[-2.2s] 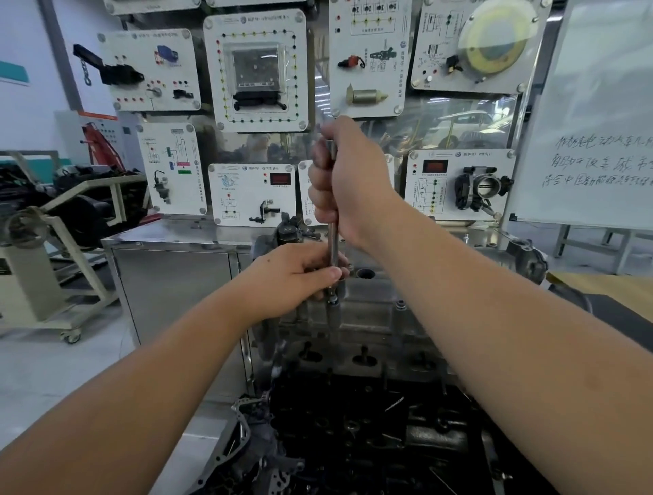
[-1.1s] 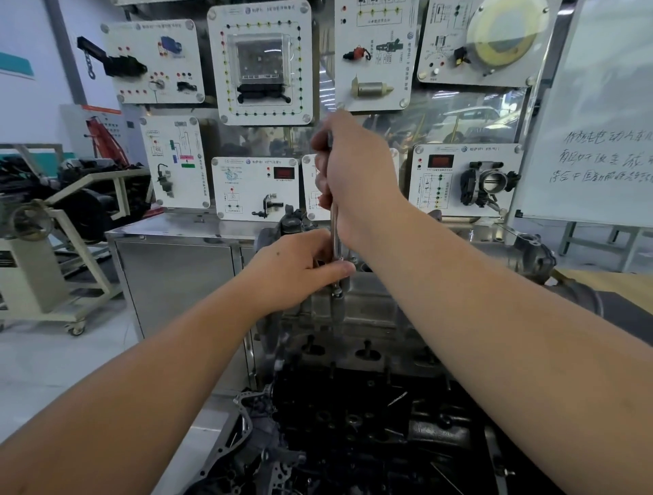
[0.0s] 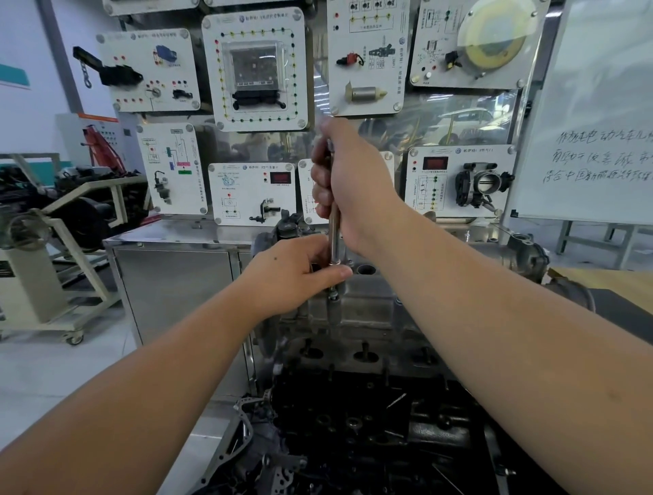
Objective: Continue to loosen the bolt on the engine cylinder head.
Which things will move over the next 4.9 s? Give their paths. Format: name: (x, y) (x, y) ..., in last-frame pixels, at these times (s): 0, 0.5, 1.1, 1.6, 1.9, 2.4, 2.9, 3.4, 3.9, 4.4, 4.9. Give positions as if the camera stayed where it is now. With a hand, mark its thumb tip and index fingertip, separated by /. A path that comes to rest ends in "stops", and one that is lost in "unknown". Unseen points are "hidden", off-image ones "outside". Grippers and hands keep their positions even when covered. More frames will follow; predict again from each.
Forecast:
left hand: (349, 267)/(333, 267) (349, 266)/(340, 270) (347, 264)/(344, 269) (341, 266)/(344, 272) (347, 268)/(321, 274) (345, 260)/(333, 265) (346, 268)/(338, 269) (343, 262)/(334, 269) (344, 266)/(341, 267) (341, 263)/(341, 269) (343, 270)/(351, 266)
right hand: (318, 130)/(322, 160) (329, 129)/(334, 161) (323, 134)/(336, 153) (331, 132)/(342, 158) (319, 141)/(309, 152) (317, 144)/(311, 155) (319, 136)/(315, 155) (319, 136)/(325, 155) (320, 131)/(328, 157) (316, 134)/(333, 154) (319, 129)/(335, 152)

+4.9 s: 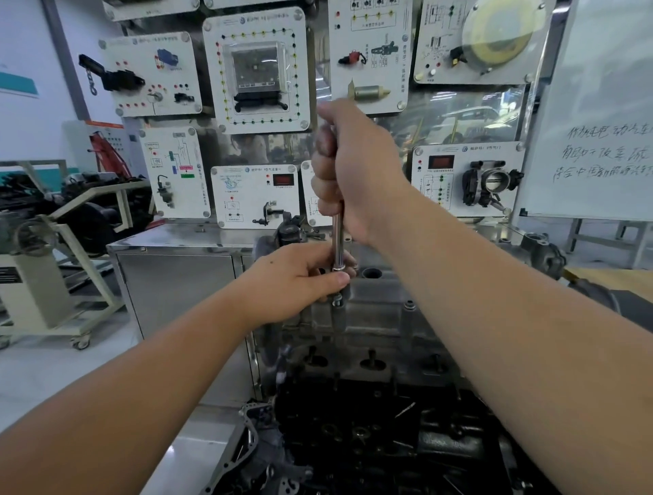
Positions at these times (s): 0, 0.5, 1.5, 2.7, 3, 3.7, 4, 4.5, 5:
left hand: (347, 275)/(356, 270) (351, 266)/(350, 262) (351, 265)/(346, 269) (351, 262)/(341, 267) (345, 264)/(360, 269) (346, 268)/(355, 271) (355, 267)/(348, 266) (352, 261)/(342, 269) (343, 263)/(348, 271)
right hand: (319, 125)/(337, 149) (339, 133)/(347, 150) (326, 129)/(318, 154) (315, 134)/(305, 143) (320, 131)/(333, 138) (315, 124)/(331, 148) (321, 135)/(317, 148) (318, 138)/(314, 142) (314, 120)/(324, 144)

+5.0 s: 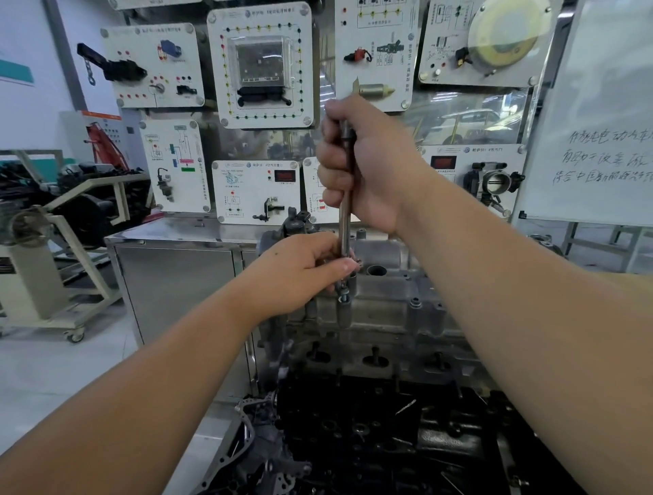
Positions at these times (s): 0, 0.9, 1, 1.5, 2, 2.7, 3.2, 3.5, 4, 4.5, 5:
steel socket extension bar: (346, 204) (343, 219) (343, 212) (344, 215) (343, 249) (345, 211) (346, 222) (346, 209) (349, 209) (346, 212) (345, 204)
left hand: (350, 260)/(355, 267) (357, 261)/(361, 261) (350, 263)/(365, 257) (352, 260)/(359, 255) (360, 262)/(359, 257) (355, 261)/(364, 254) (359, 257)/(357, 256) (351, 261)/(360, 259) (353, 262)/(371, 250) (353, 262)/(366, 253) (362, 264)/(357, 262)
right hand: (327, 114)/(339, 138) (335, 126)/(342, 146) (324, 111)/(343, 143) (338, 125)/(355, 135) (336, 131)/(339, 144) (334, 118)/(351, 143) (343, 126)/(344, 142) (332, 121)/(339, 142) (336, 112)/(354, 140) (337, 122)/(350, 140) (338, 117)/(329, 131)

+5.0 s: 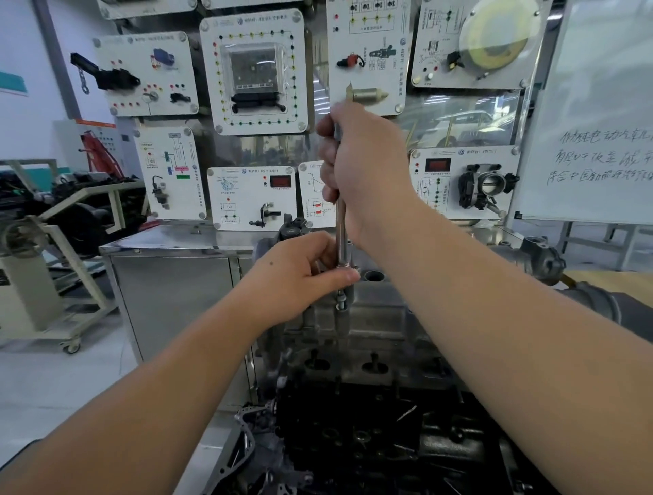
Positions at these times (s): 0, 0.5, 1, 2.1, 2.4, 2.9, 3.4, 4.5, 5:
steel socket extension bar: (340, 211) (339, 207) (340, 208) (339, 258) (343, 137) (338, 221) (336, 216) (337, 223) (337, 227)
left hand: (359, 271)/(353, 270) (361, 269)/(349, 266) (356, 264)/(340, 269) (349, 266)/(341, 264) (341, 265)/(354, 265) (342, 265)/(353, 258) (343, 262)/(353, 253) (348, 260)/(350, 261) (349, 263)/(348, 264)
right hand: (331, 124)/(322, 139) (335, 112)/(323, 142) (340, 102)/(327, 136) (335, 107)/(324, 138) (358, 103)/(324, 142) (348, 109)/(316, 143) (343, 107)/(311, 137) (341, 104)/(316, 136) (344, 98)/(320, 142)

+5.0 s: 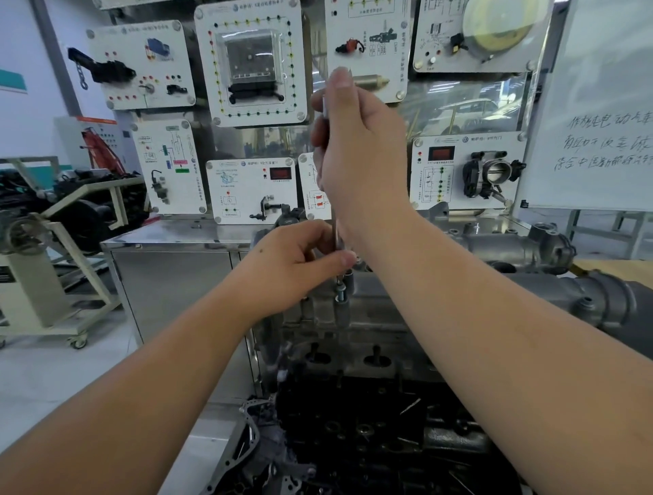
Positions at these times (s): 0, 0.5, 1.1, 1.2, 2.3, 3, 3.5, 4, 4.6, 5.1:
steel socket extension bar: (335, 214) (336, 218) (327, 211) (327, 202) (330, 198) (336, 206) (334, 202) (338, 209) (338, 234) (327, 125)
right hand: (338, 74)/(313, 122) (334, 78)/(317, 114) (315, 80)/(291, 122) (320, 81)/(288, 120) (333, 76)/(297, 124) (344, 76)/(323, 123) (343, 81)/(309, 123) (350, 85)/(316, 124) (338, 90)/(325, 123) (345, 96)/(305, 137)

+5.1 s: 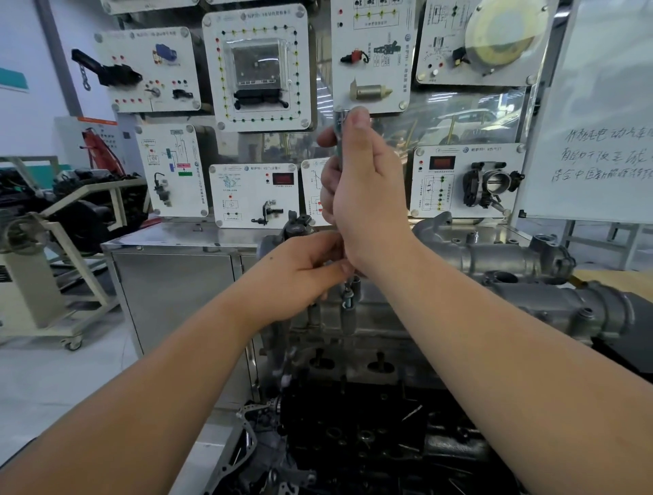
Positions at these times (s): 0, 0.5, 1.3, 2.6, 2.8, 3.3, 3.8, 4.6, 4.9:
steel socket extension bar: (341, 138) (350, 126) (343, 136) (350, 209) (356, 206) (346, 200) (348, 286) (358, 208) (354, 210)
left hand: (355, 258)/(366, 266) (361, 260)/(374, 269) (368, 260)/(370, 253) (359, 260)/(357, 260) (353, 261)/(371, 251) (362, 262)/(360, 257) (362, 265)/(365, 264) (351, 266)/(371, 254) (353, 263)/(369, 257)
right hand: (360, 111)/(320, 149) (355, 136)/(327, 167) (344, 148)/(317, 168) (350, 101)/(340, 138) (355, 120)/(356, 134) (338, 131)/(327, 134) (322, 130)/(313, 151) (344, 113)/(368, 138) (340, 111)/(361, 143)

